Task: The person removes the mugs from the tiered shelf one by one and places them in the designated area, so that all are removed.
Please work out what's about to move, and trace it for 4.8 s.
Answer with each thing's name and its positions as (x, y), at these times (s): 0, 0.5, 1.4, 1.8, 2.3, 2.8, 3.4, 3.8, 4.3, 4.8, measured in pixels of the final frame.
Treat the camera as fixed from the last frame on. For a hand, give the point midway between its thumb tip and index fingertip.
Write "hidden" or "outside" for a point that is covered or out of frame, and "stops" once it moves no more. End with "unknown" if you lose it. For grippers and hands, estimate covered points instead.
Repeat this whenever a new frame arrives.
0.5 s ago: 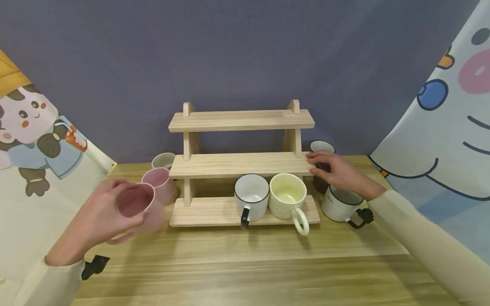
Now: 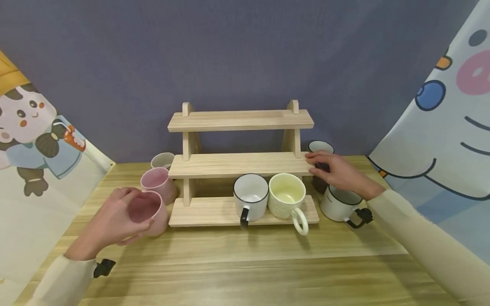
white mug with black rim and handle: (250, 196) (250, 196) (250, 196) (250, 196) (250, 196) (251, 199) (224, 211) (188, 227) (150, 247) (144, 249)
left hand: (148, 211) (150, 208) (172, 197) (210, 195) (253, 195) (256, 195) (226, 206) (189, 222) (153, 243) (144, 244)

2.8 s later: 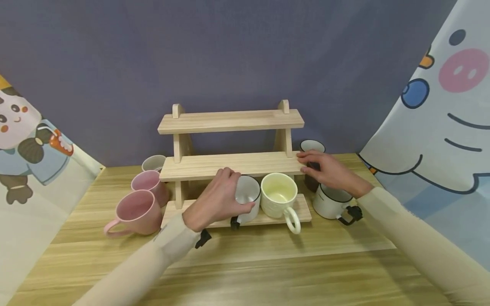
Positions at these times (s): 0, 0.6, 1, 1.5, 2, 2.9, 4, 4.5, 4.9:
white mug with black rim and handle: (243, 199) (216, 212) (180, 229) (141, 251) (135, 253) (130, 250) stops
left hand: (248, 195) (218, 207) (181, 225) (144, 247) (135, 248) (130, 230) (171, 173) stops

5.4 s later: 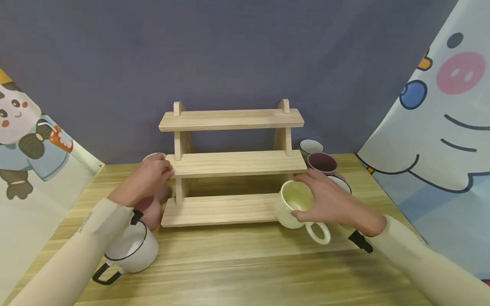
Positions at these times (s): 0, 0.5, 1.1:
pale yellow mug: (296, 205) (331, 225) (339, 226)
right hand: (296, 199) (330, 222) (340, 222)

